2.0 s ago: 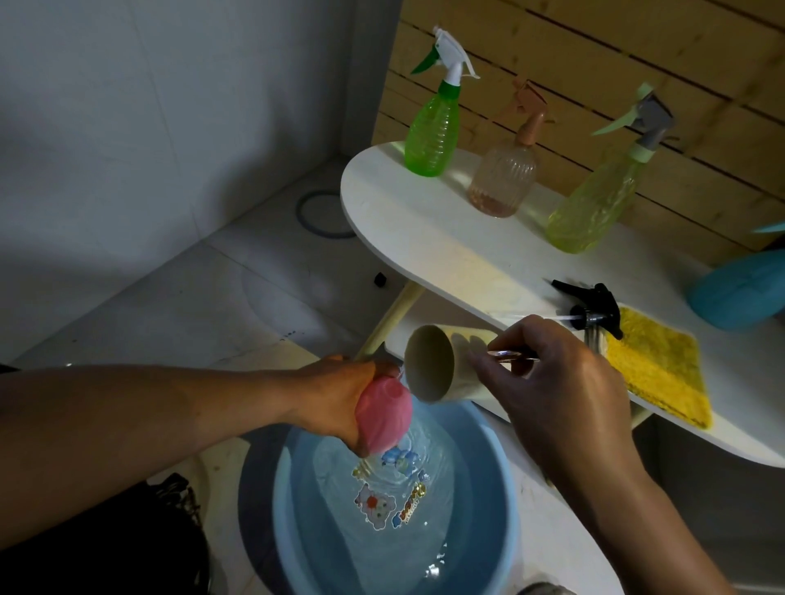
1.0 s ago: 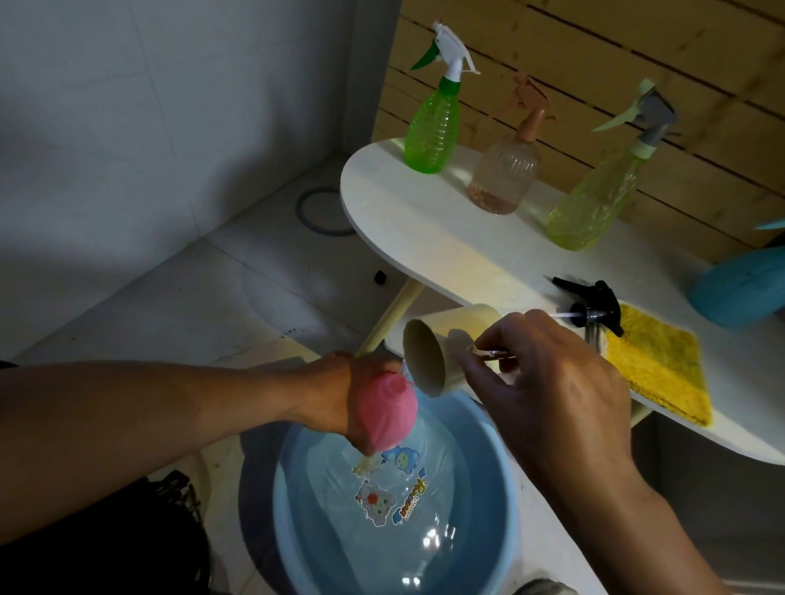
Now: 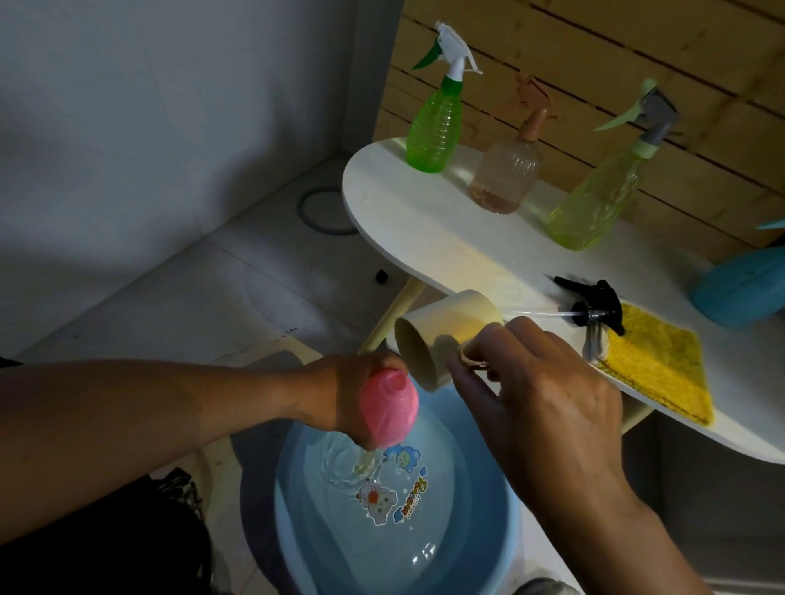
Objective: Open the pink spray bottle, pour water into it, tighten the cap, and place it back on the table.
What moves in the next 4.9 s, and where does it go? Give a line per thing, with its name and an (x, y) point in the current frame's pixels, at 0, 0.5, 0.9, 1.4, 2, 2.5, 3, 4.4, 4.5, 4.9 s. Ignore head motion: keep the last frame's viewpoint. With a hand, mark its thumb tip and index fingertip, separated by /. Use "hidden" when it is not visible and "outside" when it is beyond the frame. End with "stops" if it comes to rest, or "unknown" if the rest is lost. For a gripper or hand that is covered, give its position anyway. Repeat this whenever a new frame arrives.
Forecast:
pink spray bottle body: (389, 406) (377, 407) (374, 402) (368, 407) (372, 397) (379, 399) (381, 402) (387, 403) stops
cream mug with ring handle: (444, 339) (441, 420) (438, 458) (429, 447) (445, 369) (437, 361) (439, 354) (446, 343) stops
left hand: (378, 444)/(403, 374) (367, 441)/(397, 366) (364, 437)/(389, 364) (354, 444)/(384, 376) (368, 442)/(385, 367) (375, 442)/(397, 363) (377, 445)/(398, 368) (385, 439)/(396, 366) stops
right hand: (453, 364)/(474, 367) (463, 406)/(473, 412) (448, 454)/(453, 462) (440, 440)/(455, 455) (482, 361)/(496, 379) (471, 347)/(491, 360) (467, 346)/(488, 350) (473, 342)/(494, 344) stops

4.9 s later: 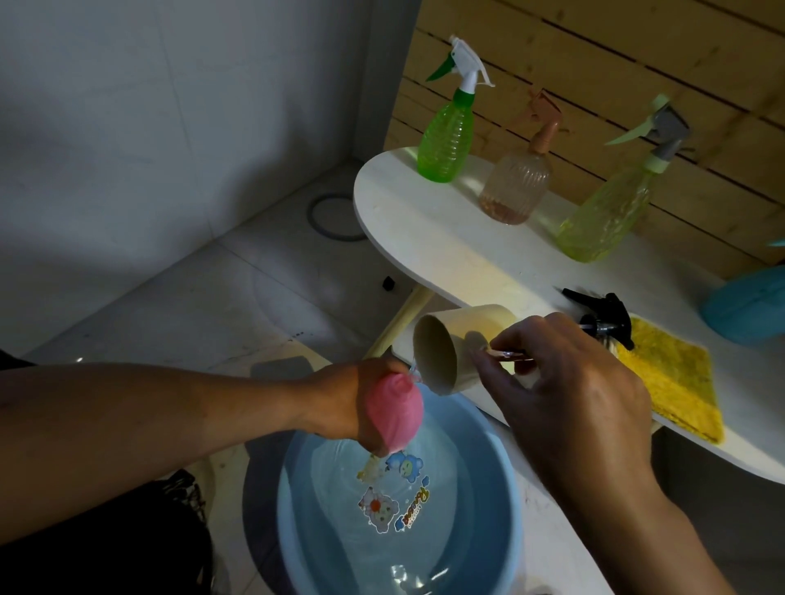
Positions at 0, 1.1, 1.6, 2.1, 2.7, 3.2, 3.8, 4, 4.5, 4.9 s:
pink spray bottle body: (395, 410) (411, 401) (421, 391) (425, 335) (410, 310) (426, 315) (427, 323) (426, 322) (438, 314) (519, 286)
black spray head with tube: (607, 315) (607, 315) (607, 315) (607, 315) (607, 315) (601, 318) (623, 253) (636, 139) (521, 154) (573, 164)
cream mug with ring handle: (457, 348) (465, 327) (500, 295) (436, 167) (392, 184) stops
left hand: (391, 445)/(408, 373) (407, 444)/(424, 370) (420, 439)/(438, 361) (423, 384)/(446, 298) (414, 361)/(431, 269) (431, 364)/(447, 274) (431, 369)/(447, 283) (434, 368)/(447, 282) (443, 362)/(457, 275) (531, 333)/(542, 235)
right hand: (480, 348)/(497, 354) (483, 362)/(495, 372) (565, 288)/(573, 302) (492, 176)/(490, 187) (432, 188)/(435, 200) (602, 299)/(644, 344) (611, 244)/(612, 267) (627, 135)/(627, 168) (507, 180)/(527, 170) (573, 190)/(580, 186)

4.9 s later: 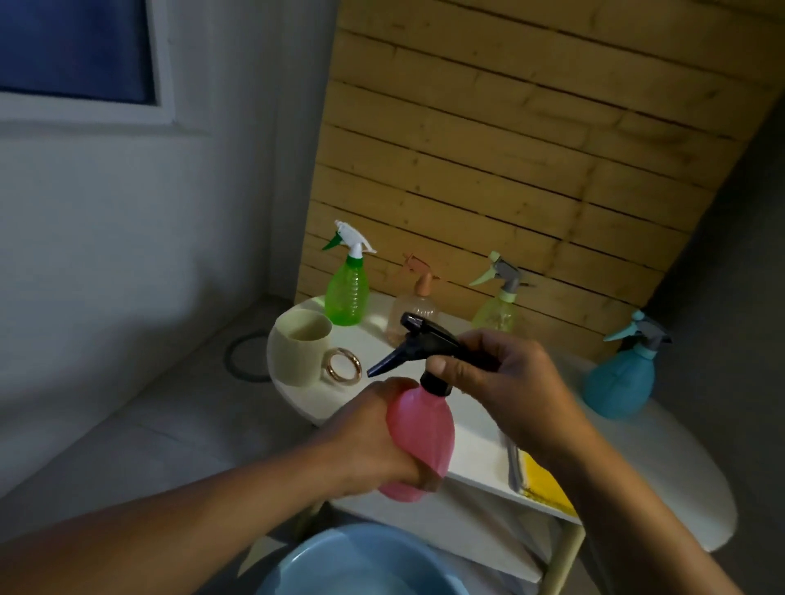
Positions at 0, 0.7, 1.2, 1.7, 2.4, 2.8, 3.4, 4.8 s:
pink spray bottle body: (421, 437) (440, 412) (439, 410) (432, 412) (432, 416) (435, 417) (441, 408) (533, 365)
black spray head with tube: (427, 347) (468, 331) (466, 339) (465, 337) (470, 341) (479, 342) (484, 343) (567, 313)
left hand: (440, 481)/(429, 386) (478, 434)/(466, 369) (494, 432)/(459, 366) (482, 441)/(445, 357) (476, 445)/(463, 371) (469, 450)/(466, 378) (493, 439)/(470, 378) (583, 381)/(548, 339)
right hand: (433, 365)/(439, 357) (472, 365)/(475, 339) (465, 369)/(476, 338) (456, 367)/(484, 318) (459, 371)/(503, 316) (467, 372)/(512, 321) (480, 370)/(491, 355) (579, 359)/(584, 355)

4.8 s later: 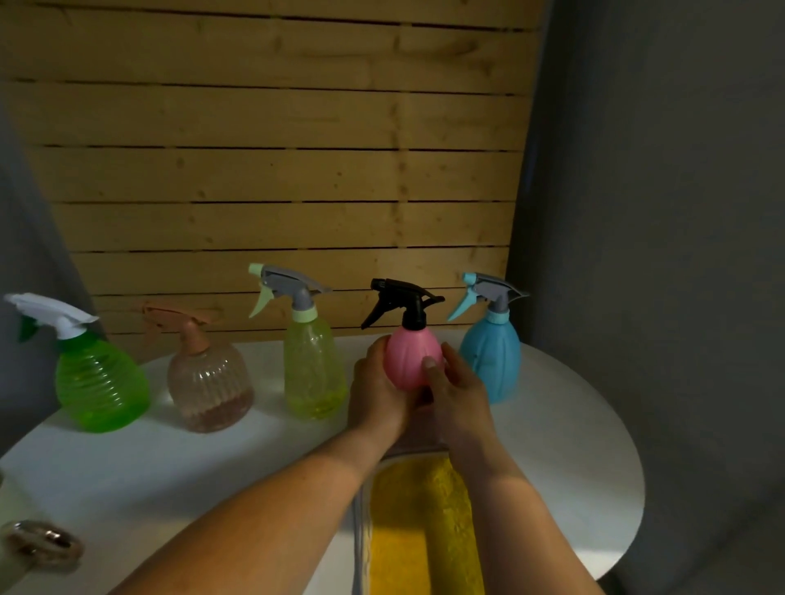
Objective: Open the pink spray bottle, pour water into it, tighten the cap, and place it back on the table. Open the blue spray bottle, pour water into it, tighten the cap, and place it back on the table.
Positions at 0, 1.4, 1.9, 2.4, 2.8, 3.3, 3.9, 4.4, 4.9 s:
blue spray bottle body: (492, 358) (492, 358) (511, 347) (347, 435) outside outside outside outside outside
blue and grey spray head: (489, 293) (489, 293) (519, 266) (360, 313) (131, 526) outside (210, 594) (213, 585) (290, 476)
left hand: (444, 380)/(398, 336) (445, 395)/(369, 334) (439, 393)/(374, 328) (377, 547)/(346, 383) outside outside outside outside outside
right hand: (427, 357)/(441, 342) (461, 341)/(533, 315) (491, 331)/(534, 313) (298, 444)/(374, 386) outside/(185, 535) outside outside outside (244, 517)/(280, 470)

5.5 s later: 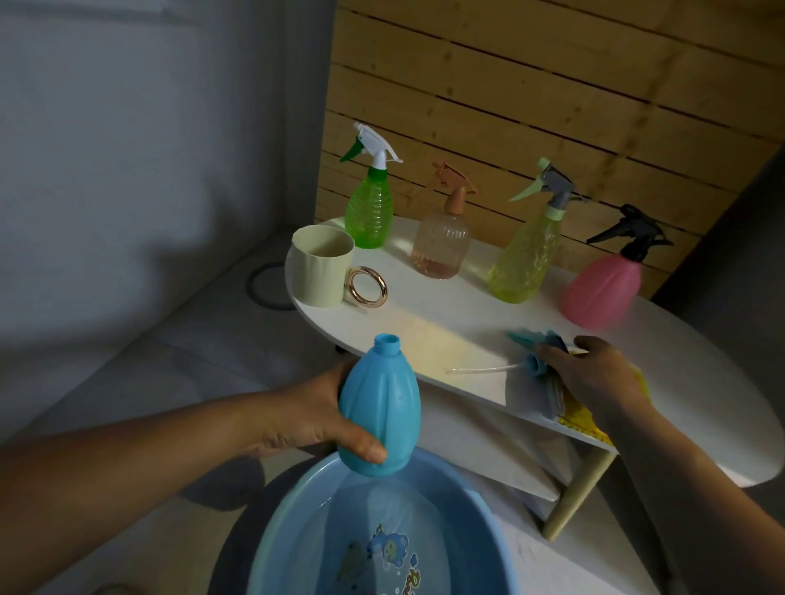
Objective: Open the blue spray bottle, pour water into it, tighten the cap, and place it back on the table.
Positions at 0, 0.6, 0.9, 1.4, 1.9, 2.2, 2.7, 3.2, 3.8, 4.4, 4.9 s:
cream mug with ring handle: (321, 265) (326, 264) (344, 270) (409, 426) (421, 520) (424, 541) (415, 544) (411, 501) (422, 468) (416, 470) (416, 467)
blue spray bottle body: (380, 409) (378, 441) (357, 438) (343, 497) (350, 513) (343, 531) (333, 512) (333, 519) (355, 517) (360, 520) (361, 517)
left hand: (377, 458)/(396, 386) (372, 492)/(390, 398) (352, 481)/(374, 392) (330, 538)/(363, 456) (345, 567)/(361, 470) (335, 579)/(357, 484) (325, 556)/(347, 471) (325, 564)/(344, 477) (351, 564)/(365, 478) (355, 573)/(371, 478) (356, 565)/(376, 471)
right hand: (539, 341)/(571, 338) (360, 258)/(366, 283) (383, 266)/(385, 293) (461, 402)/(490, 431) (451, 527)/(452, 548) (435, 547)/(438, 547) (428, 552)/(431, 562) (442, 503)/(451, 524) (463, 468)/(483, 497) (449, 467)/(474, 487) (441, 468)/(467, 483)

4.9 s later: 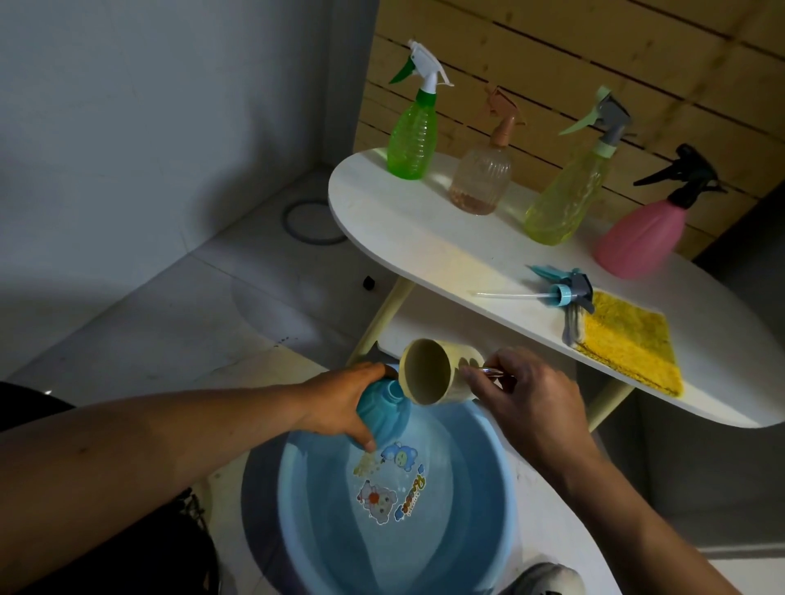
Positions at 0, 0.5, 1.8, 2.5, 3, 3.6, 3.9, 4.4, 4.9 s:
cream mug with ring handle: (438, 372) (438, 369) (440, 359) (438, 356) (436, 352) (438, 351) (447, 404) (436, 463) (420, 452)
blue spray bottle body: (384, 412) (384, 411) (385, 413) (386, 413) (386, 413) (386, 412) (376, 417) (363, 419) (356, 419)
left hand: (377, 447)/(399, 378) (378, 447)/(399, 376) (378, 449)/(398, 375) (377, 445)/(396, 378) (381, 448)/(402, 377) (380, 449)/(397, 382) (368, 448)/(388, 379) (360, 451)/(376, 386) (350, 444)/(368, 388)
right hand: (463, 368)/(485, 384) (461, 367)/(483, 379) (457, 366)/(476, 372) (456, 370)/(473, 369) (457, 371)/(473, 372) (462, 363)/(475, 369) (473, 391)/(475, 415) (443, 464)/(448, 474) (434, 451)/(437, 470)

